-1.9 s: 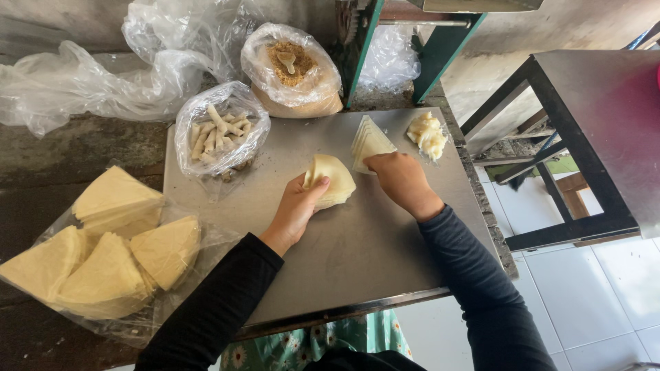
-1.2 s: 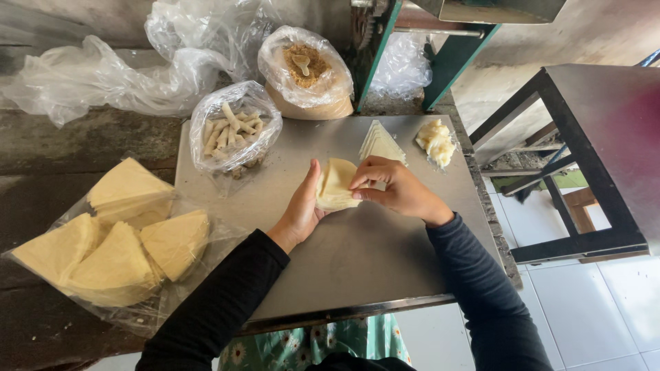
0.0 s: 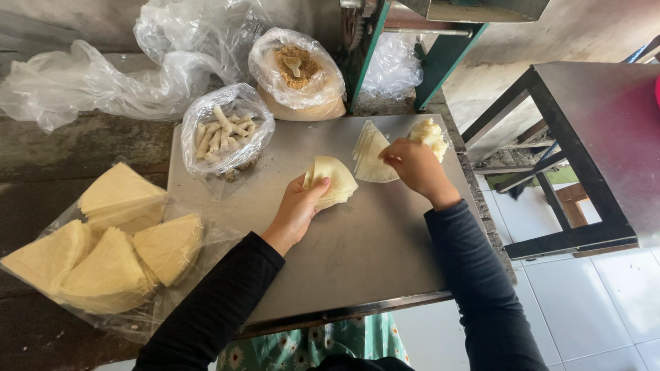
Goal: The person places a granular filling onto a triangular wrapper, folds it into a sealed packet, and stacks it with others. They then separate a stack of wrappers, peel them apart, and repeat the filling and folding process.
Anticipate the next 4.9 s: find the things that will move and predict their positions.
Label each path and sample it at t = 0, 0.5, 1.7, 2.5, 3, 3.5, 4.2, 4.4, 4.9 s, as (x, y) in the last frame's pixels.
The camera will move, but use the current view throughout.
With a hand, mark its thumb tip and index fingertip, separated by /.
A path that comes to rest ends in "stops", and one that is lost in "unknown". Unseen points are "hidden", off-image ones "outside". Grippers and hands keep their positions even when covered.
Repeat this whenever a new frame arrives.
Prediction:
thin triangular wrapper: hidden hidden hidden (370, 153) (378, 168) (384, 160) (378, 164) stops
left hand: (326, 179)/(334, 177) (327, 180)/(334, 179) (313, 167)/(346, 175) (340, 200)/(345, 182) (333, 190)/(338, 172) stops
right hand: (388, 159)/(383, 155) (383, 173)/(377, 170) (349, 199)/(345, 193) (390, 135)/(376, 137) (389, 161)/(386, 156) (401, 157)/(395, 145) (390, 170)/(383, 166) (390, 173)/(384, 169) (389, 177)/(383, 173)

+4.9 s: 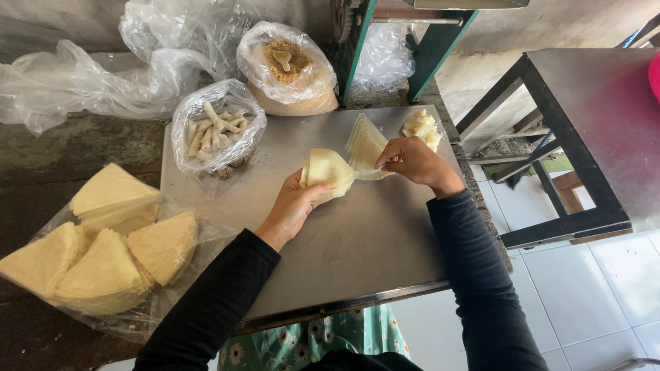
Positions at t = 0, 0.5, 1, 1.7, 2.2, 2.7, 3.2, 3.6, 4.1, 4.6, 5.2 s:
thin triangular wrapper: hidden hidden hidden hidden (355, 147) (374, 162) (369, 160) (377, 157) (377, 157) (377, 157) hidden
left hand: (328, 186)/(331, 169) (329, 186)/(335, 172) (332, 192)/(340, 175) (331, 184)/(340, 178) (326, 179)/(338, 175) (314, 170)/(324, 165) (315, 171)/(326, 168) (315, 169)/(329, 169) (334, 192)/(340, 176) (333, 196)/(342, 169) (327, 178)/(339, 178)
right hand: (383, 170)/(377, 166) (367, 184)/(363, 166) (347, 188)/(342, 180) (336, 184)/(336, 174) (372, 140)/(366, 137) (385, 156)/(379, 153) (381, 174)/(374, 169) (370, 181)/(364, 168) (346, 190)/(341, 185) (339, 187)/(336, 174) (346, 173)/(344, 165)

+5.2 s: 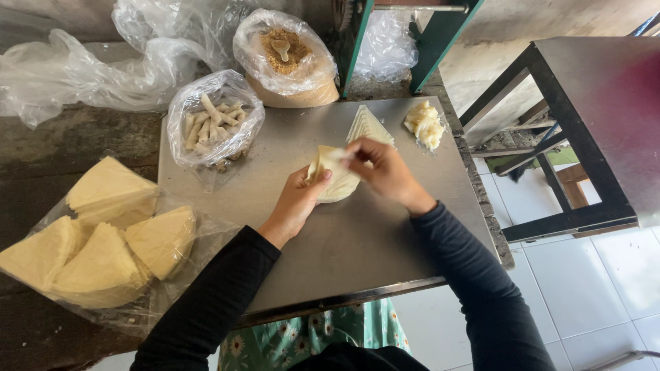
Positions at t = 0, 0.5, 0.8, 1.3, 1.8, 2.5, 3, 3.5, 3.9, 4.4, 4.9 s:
thin triangular wrapper: (339, 160) (376, 159) (371, 159) (375, 156) (375, 156) (375, 156) hidden hidden hidden hidden hidden
thin triangular wrapper: hidden hidden hidden hidden hidden (400, 110) (371, 161) (381, 157) stops
left hand: (327, 172)/(338, 172) (319, 166)/(327, 164) (319, 166)/(328, 165) (307, 156)/(336, 163) (338, 182)/(341, 168) (326, 176)/(329, 165) (328, 175)/(331, 166) (331, 186)/(336, 164) (339, 190)/(340, 166) (340, 187)/(340, 165) (332, 178)/(335, 169)
right hand: (346, 166)/(344, 158) (382, 159)/(381, 152) (380, 170)/(377, 164) (352, 187)/(344, 173) (344, 172)/(342, 166) (398, 117)/(400, 111) (383, 178)/(379, 176) (353, 193)/(348, 175) (347, 186)/(344, 179) (341, 182)/(340, 178) (337, 190)/(339, 172)

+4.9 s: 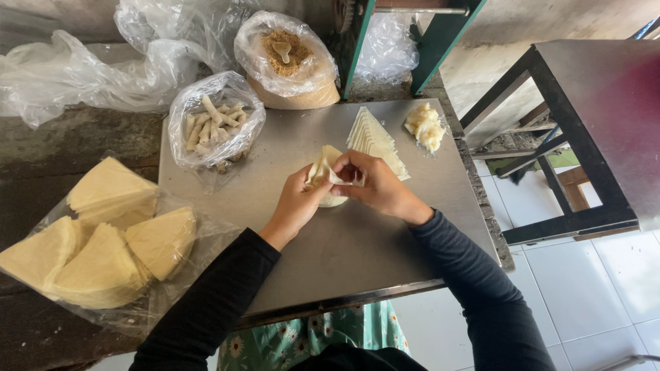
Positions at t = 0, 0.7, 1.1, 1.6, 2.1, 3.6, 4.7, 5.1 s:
thin triangular wrapper: (340, 176) (381, 166) (407, 147) (380, 165) (405, 158) (378, 178) hidden hidden
left hand: (332, 180)/(335, 172) (322, 171)/(328, 166) (323, 171)/(329, 166) (323, 171)/(329, 165) (323, 172)/(327, 167) (324, 178)/(334, 167) stops
right hand: (337, 192)/(339, 175) (389, 160)/(385, 157) (424, 127)/(412, 131) (394, 177)/(378, 164) (421, 144)/(412, 140) (363, 192)/(363, 168) (394, 169)/(384, 164) (404, 190)/(384, 178)

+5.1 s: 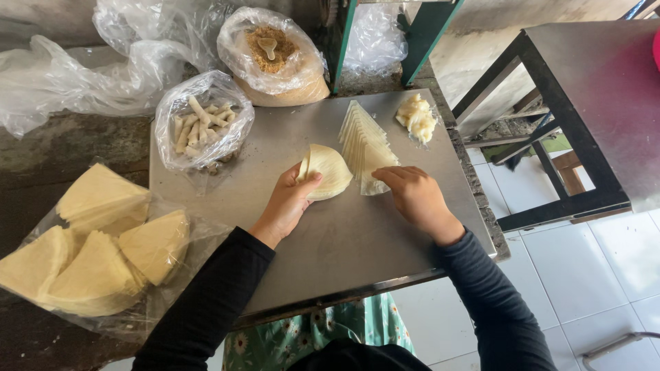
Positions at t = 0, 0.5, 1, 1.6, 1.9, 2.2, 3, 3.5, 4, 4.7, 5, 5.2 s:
stack of triangular wrappers: (327, 172) (329, 174) (328, 181) (334, 181) (334, 183) (331, 175) (328, 174) (333, 177) (337, 181) (326, 173) stops
thin triangular wrapper: hidden hidden hidden (336, 180) (342, 174) (398, 138) (379, 170) (380, 169) hidden hidden hidden hidden
thin triangular wrapper: hidden hidden hidden hidden hidden hidden hidden hidden (370, 156) (379, 172) stops
left hand: (320, 174)/(328, 165) (320, 173)/(329, 165) (312, 163)/(342, 168) (335, 191)/(340, 169) (334, 187)/(342, 174) (322, 177)/(330, 165) (321, 176)/(329, 166) (326, 179)/(335, 169) (330, 183)/(337, 171) (317, 172)/(326, 163) stops
right hand: (398, 184)/(378, 173) (381, 190)/(373, 180) (341, 197)/(338, 187) (348, 178)/(346, 176) (347, 188)/(347, 179) (414, 133)/(404, 124) (391, 199)/(373, 179) (353, 202)/(358, 180) (391, 145)/(383, 141) (389, 197)/(370, 182) (391, 204)/(372, 186) (389, 205)/(369, 186)

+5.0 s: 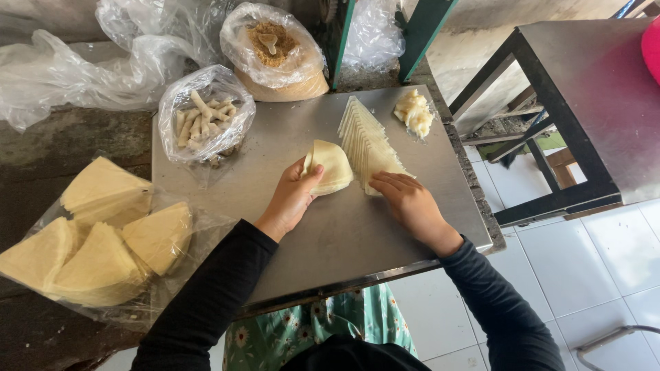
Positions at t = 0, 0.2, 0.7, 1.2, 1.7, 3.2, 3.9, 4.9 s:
stack of triangular wrappers: (330, 168) (331, 168) (337, 177) (343, 182) (341, 188) (339, 175) (334, 184) (335, 170)
thin triangular wrapper: hidden hidden hidden (373, 166) (365, 175) (383, 185) stops
left hand: (321, 167)/(329, 159) (323, 167)/(331, 160) (338, 194)/(348, 166) (341, 187)/(351, 174) (341, 180)/(348, 176) (336, 176)/(345, 171) (340, 177)/(343, 172) (325, 164)/(333, 163)
right hand: (393, 199)/(375, 181) (391, 199)/(371, 181) (352, 187)/(348, 177) (395, 151)/(376, 150) (375, 169)/(364, 161) (355, 198)/(361, 171) (345, 193)/(349, 183) (408, 146)/(395, 137)

